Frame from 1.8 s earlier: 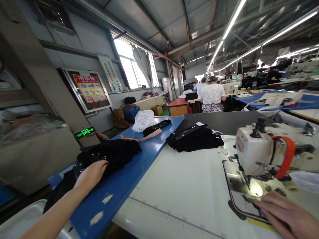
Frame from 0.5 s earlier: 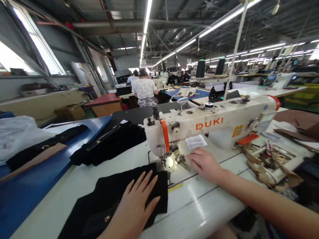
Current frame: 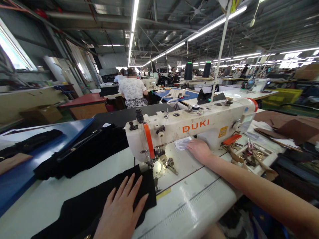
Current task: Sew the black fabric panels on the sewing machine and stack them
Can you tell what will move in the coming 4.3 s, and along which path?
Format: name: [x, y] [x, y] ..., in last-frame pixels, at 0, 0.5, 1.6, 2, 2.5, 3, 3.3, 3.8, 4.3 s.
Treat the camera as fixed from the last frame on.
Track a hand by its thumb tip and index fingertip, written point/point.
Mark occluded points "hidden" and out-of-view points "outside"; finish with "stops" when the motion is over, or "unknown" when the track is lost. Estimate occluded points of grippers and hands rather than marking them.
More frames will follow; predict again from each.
black fabric panel with gold ring: [102, 207] [92, 217] [92, 218] [86, 223] [91, 220] stops
small white label: [188, 141] [156, 182] [147, 180] [143, 183] [149, 184] stops
left hand: [143, 197]/[141, 178] [148, 215]/[162, 194] [140, 189]/[147, 190] [137, 188]/[143, 188] [142, 189]/[150, 189] [143, 188]/[150, 188] [143, 189]/[150, 187] [142, 193]/[152, 187] [145, 197]/[152, 184]
right hand: [188, 146]/[189, 151] [165, 187]/[169, 191] [154, 214]/[151, 209] [153, 210]/[148, 207] [152, 210]/[149, 206] [153, 210]/[149, 206] [153, 210]/[149, 207] [158, 190]/[156, 192] [155, 184]/[156, 186]

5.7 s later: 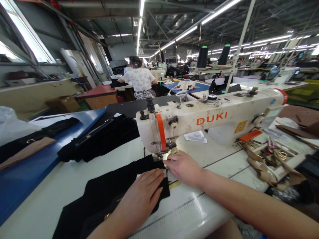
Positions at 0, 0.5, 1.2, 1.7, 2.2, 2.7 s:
black fabric panel with gold ring: [113, 198] [113, 198] [113, 190] [113, 189] [112, 187] [112, 185]
small white label: [151, 173] [150, 171] [160, 161] [161, 162] [161, 160] hidden
left hand: [161, 188]/[167, 175] [160, 186]/[166, 173] [160, 174]/[164, 164] [160, 173]/[163, 164] [159, 172]/[163, 164] [157, 171]/[160, 161]

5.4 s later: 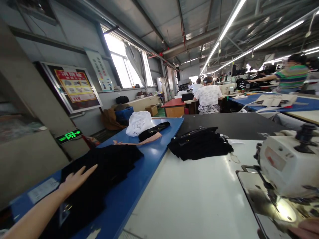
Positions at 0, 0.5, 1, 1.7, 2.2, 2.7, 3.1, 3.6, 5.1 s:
black fabric panel with gold ring: [75, 202] [76, 209] [78, 219] [188, 213] [212, 212] [217, 208] [215, 202] [211, 197] [217, 211]
small white label: hidden hidden hidden hidden hidden hidden hidden outside [287, 221]

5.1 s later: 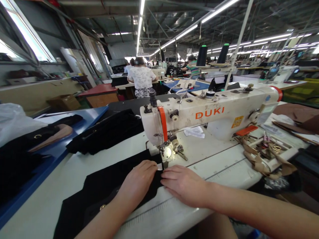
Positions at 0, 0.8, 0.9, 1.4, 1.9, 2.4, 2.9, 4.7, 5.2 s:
black fabric panel with gold ring: [111, 193] [114, 188] [114, 188] [114, 188] [117, 180] [120, 178] [120, 177] hidden [102, 130]
small white label: [159, 167] [161, 165] [161, 165] [161, 165] [162, 156] [162, 155] [162, 154] hidden hidden
left hand: [154, 170]/[160, 171] [156, 170]/[162, 170] [156, 170]/[162, 170] [157, 175]/[162, 168] [160, 170]/[164, 158] stops
right hand: [164, 190]/[161, 186] [165, 188]/[160, 185] [165, 188]/[161, 186] [165, 169]/[165, 169] [166, 160]/[167, 162] [167, 160]/[168, 161] [167, 161]/[168, 162] [168, 166]/[165, 172] [168, 170]/[164, 174]

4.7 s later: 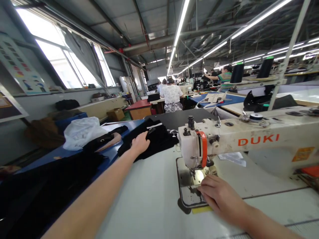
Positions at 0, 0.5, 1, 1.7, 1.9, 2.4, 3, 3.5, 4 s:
black fabric panel with gold ring: hidden outside outside [134, 230] [136, 214] [139, 224] [130, 206] [153, 204] [148, 200]
right hand: [203, 191]/[199, 197] [204, 196]/[199, 200] [204, 197]/[198, 198] [165, 204]/[153, 208] [174, 190]/[160, 198] [177, 191]/[161, 213] [175, 182]/[172, 190] [188, 205]/[192, 197] [205, 203]/[201, 193]

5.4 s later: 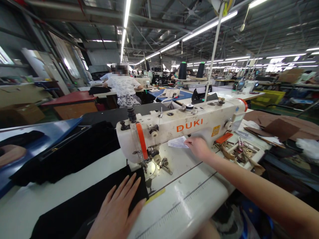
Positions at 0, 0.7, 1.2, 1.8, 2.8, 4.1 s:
black fabric panel with gold ring: [92, 207] [74, 232] [76, 232] [79, 227] [83, 223] [91, 209]
small white label: [184, 140] [146, 207] [139, 183] [143, 181] [143, 179] [144, 173]
left hand: [142, 202]/[140, 179] [140, 219]/[149, 200] [129, 190]/[138, 187] [138, 186]/[145, 185] [142, 197]/[147, 182] [145, 188]/[148, 175]
right hand: [187, 144]/[186, 147] [150, 205]/[151, 213] [147, 209]/[143, 205] [149, 207]/[144, 205] [151, 183]/[150, 184] [151, 181]/[152, 182]

